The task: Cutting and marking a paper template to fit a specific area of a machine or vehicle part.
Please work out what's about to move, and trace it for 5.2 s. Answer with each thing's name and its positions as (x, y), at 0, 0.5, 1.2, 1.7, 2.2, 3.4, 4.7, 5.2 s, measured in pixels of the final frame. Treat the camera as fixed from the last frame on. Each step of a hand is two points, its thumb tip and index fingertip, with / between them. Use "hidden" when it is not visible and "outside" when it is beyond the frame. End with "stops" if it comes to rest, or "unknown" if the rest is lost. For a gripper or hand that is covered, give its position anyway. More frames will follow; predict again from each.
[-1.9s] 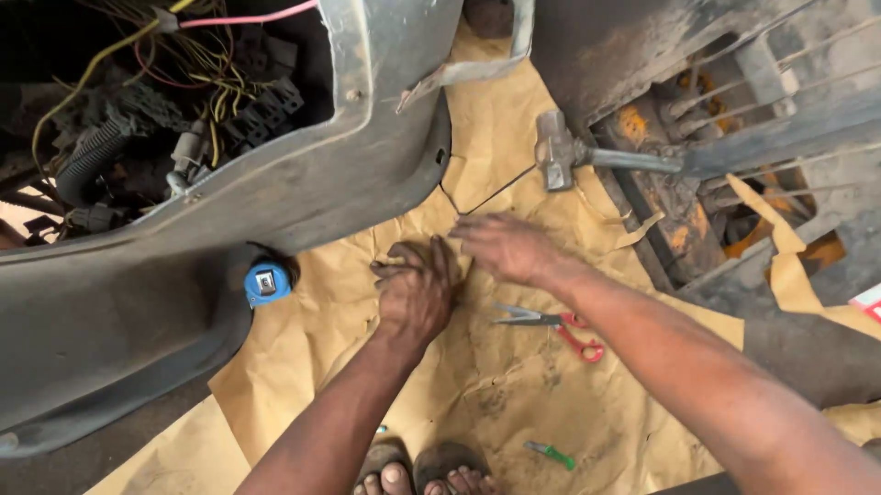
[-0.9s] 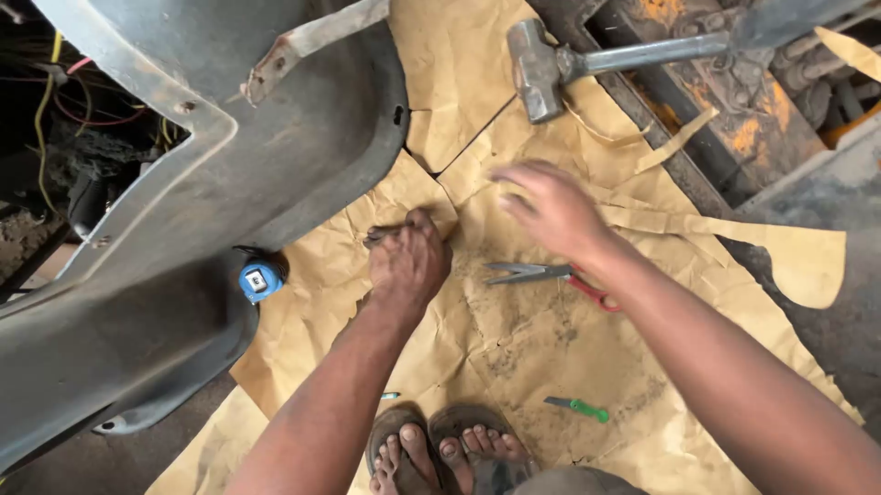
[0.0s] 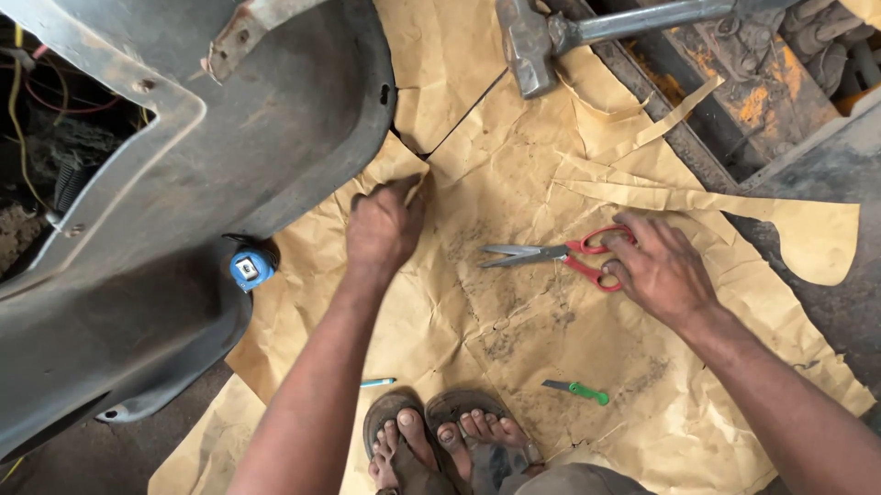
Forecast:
red-handled scissors: (564, 252) (559, 259) (520, 135) (477, 110) (490, 98) (618, 355) (621, 331) (621, 331)
curved brown paper template: (324, 254) (310, 246) (302, 243) (308, 250) (307, 248) (366, 260) (327, 270) (329, 274)
left hand: (425, 186)/(418, 174) (397, 193)/(397, 179) (389, 195)/(405, 176) (398, 190)/(407, 184) (399, 188)/(403, 186) (404, 189)/(389, 181) (443, 210)/(423, 173) (444, 207)/(422, 169)
right hand: (608, 272)/(607, 240) (601, 286)/(599, 249) (578, 163)/(565, 111) (536, 100)/(506, 71) (513, 74)/(513, 80) (650, 401)/(652, 361) (376, 393)/(380, 383) (388, 405)/(403, 400)

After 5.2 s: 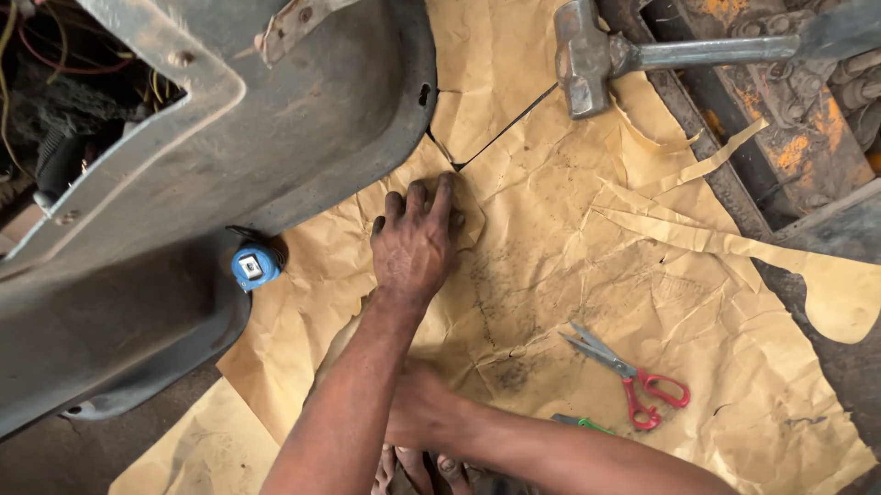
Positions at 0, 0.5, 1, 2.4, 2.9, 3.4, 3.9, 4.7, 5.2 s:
light blue pencil: hidden (579, 153) (458, 165) (528, 165) (505, 187) (505, 186) (469, 213) (454, 230) (444, 242)
left hand: (460, 216)/(444, 173) (460, 220)/(444, 168) (459, 219)/(445, 170) (459, 217)/(446, 168) (458, 216)/(443, 167) (457, 213)/(442, 164) (444, 214)/(409, 155) (362, 371)/(313, 324) (350, 364)/(295, 321)
right hand: (373, 411)/(389, 407) (556, 204)/(543, 185) (529, 174)/(527, 169) (519, 169)/(518, 149) (488, 176)/(481, 176) (492, 176)/(483, 172) (453, 231)/(449, 210) (443, 264)/(433, 233) (432, 279)/(428, 249)

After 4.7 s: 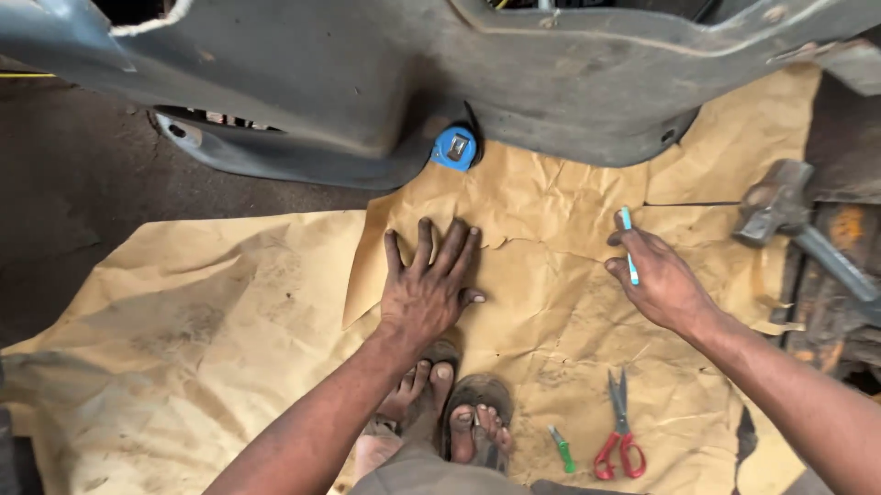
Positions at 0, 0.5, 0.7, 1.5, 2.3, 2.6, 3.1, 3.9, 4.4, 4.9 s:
light blue pencil: (629, 246) (618, 249) (614, 252) (616, 244) (535, 217) (529, 219) (526, 210) (523, 210) (534, 213) (540, 205)
curved brown paper template: (509, 203) (509, 203) (509, 203) (504, 192) (498, 175) (497, 180) (495, 184) (497, 196) (499, 183) (508, 181)
left hand: (485, 296)/(476, 232) (488, 284)/(467, 218) (487, 291)/(467, 229) (497, 250)/(504, 221) (480, 217)/(480, 205) (478, 210)/(486, 204) (486, 208)/(489, 200) (481, 210)/(489, 199) (471, 231)/(484, 223) (478, 230)/(478, 222)
right hand: (610, 264)/(617, 237) (596, 269)/(607, 245) (592, 271)/(602, 246) (579, 266)/(603, 235) (543, 231)/(534, 216) (541, 214)/(534, 212) (538, 207)/(537, 212) (537, 211)/(537, 218) (539, 219)/(533, 212) (530, 201)/(519, 200)

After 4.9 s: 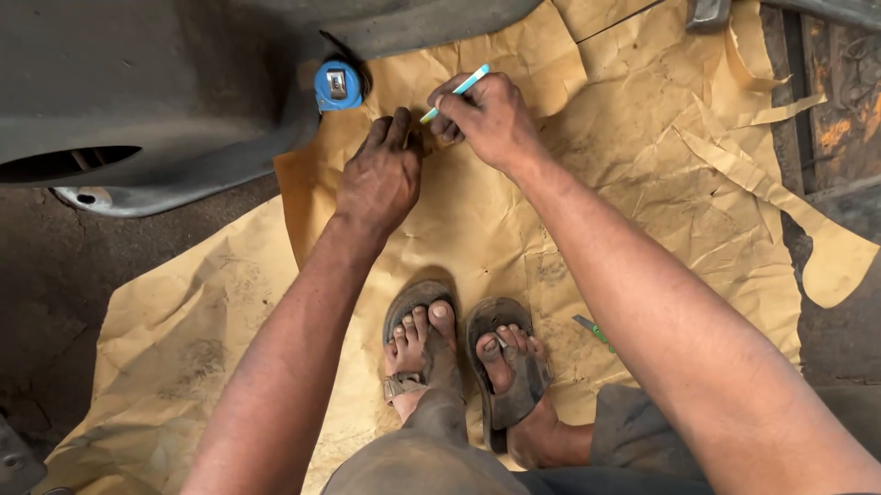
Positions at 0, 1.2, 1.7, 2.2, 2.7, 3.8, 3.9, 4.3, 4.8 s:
light blue pencil: (456, 94) (448, 137) (432, 140) (433, 143) (425, 146) (306, 192) (302, 190) (297, 181) (616, 197)
curved brown paper template: (413, 85) (412, 83) (395, 131) (395, 138) (396, 127) (424, 114) (424, 114) (424, 114) (405, 121)
left hand: (408, 154)/(407, 146) (395, 172)/(399, 149) (306, 166)/(309, 162) (330, 234)/(323, 222) (337, 258)/(324, 207) (349, 258)/(323, 213) (349, 258)/(323, 213) (357, 261)/(334, 214) (340, 259)/(319, 223)
right hand: (442, 94)/(433, 100) (446, 150)/(433, 127) (427, 150)/(428, 141) (428, 157)/(434, 150) (432, 157)/(419, 148) (295, 198)/(292, 195) (290, 199)/(288, 194) (282, 192)/(282, 188) (603, 221)/(585, 203)

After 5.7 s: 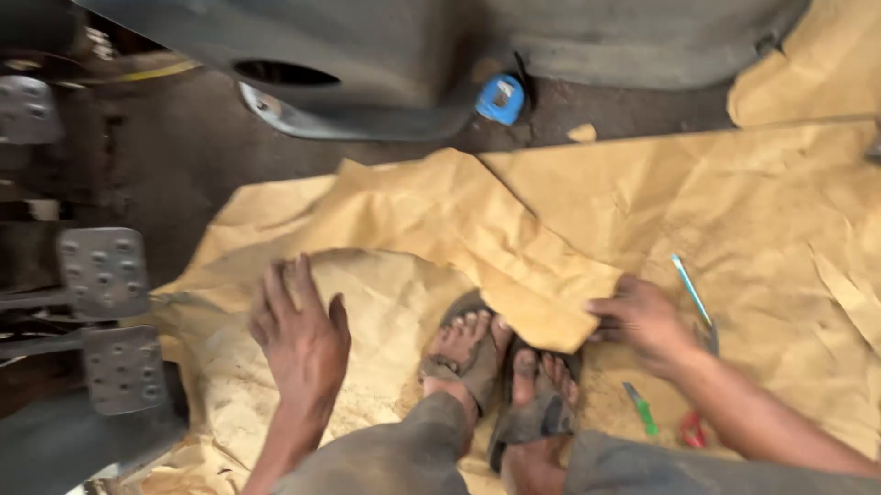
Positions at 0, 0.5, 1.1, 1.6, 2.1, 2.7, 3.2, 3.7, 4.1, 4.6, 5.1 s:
red-handled scissors: (702, 392) (702, 392) (711, 425) (690, 413) (636, 428) (619, 387) (606, 375) (604, 371) (606, 373) (598, 377) (594, 375)
curved brown paper template: (440, 220) (437, 232) (423, 222) (438, 220) (449, 185) (453, 175) (446, 169) (450, 171) stops
left hand: (340, 296)/(307, 262) (467, 304)/(465, 323) (462, 299)/(454, 301) (456, 313)/(454, 292) (497, 285)/(477, 267) (507, 305)/(497, 305) (502, 304)/(496, 304) (504, 307)/(498, 308) (505, 306)/(493, 306) (510, 307)/(507, 311) (513, 307)/(506, 313)
right hand: (589, 300)/(585, 283) (714, 403)/(729, 401) (677, 467)/(720, 460) (711, 457)/(709, 436) (671, 479)/(657, 447) (661, 435)/(625, 418) (646, 421)/(617, 404) (640, 417)/(619, 404) (641, 417)/(626, 407) (637, 419)/(621, 410) (633, 419)/(617, 407)

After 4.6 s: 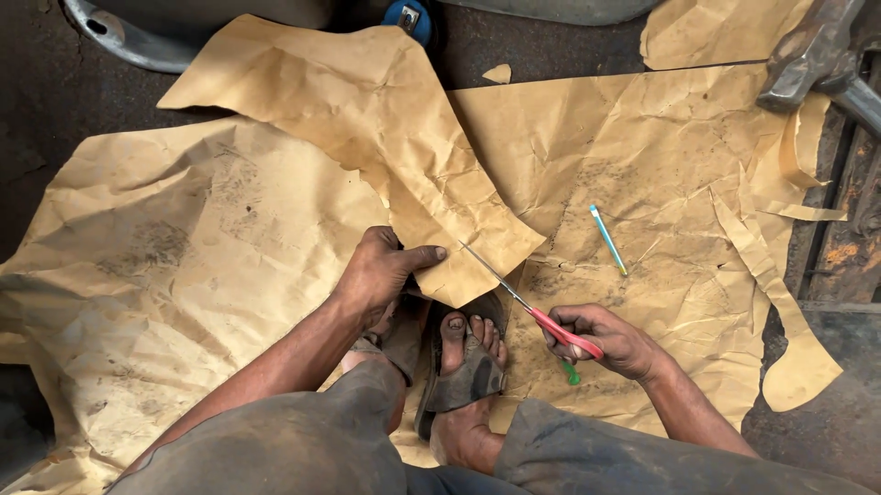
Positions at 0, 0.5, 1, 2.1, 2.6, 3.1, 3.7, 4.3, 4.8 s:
red-handled scissors: (533, 311) (530, 308) (527, 305) (522, 297) (516, 296) (513, 293) (510, 291) (505, 290) (517, 295)
curved brown paper template: (372, 113) (372, 111) (376, 111) (386, 117) (373, 107) (384, 114) (393, 115) (382, 104) (408, 130)
left hand: (442, 251)/(439, 258) (445, 251)/(438, 259) (448, 254)/(439, 258) (454, 249)/(436, 251) (450, 246)/(451, 244) (457, 252)/(452, 255) (444, 235)/(442, 249) (444, 236)/(443, 251) (451, 245)/(454, 256)
right hand: (570, 350)/(555, 347) (567, 352)/(551, 344) (564, 345)/(548, 341) (562, 338)/(543, 334) (558, 338)/(536, 333) (553, 336)/(527, 332) (554, 334)/(525, 330) (547, 335)/(513, 331) (551, 338)/(518, 321)

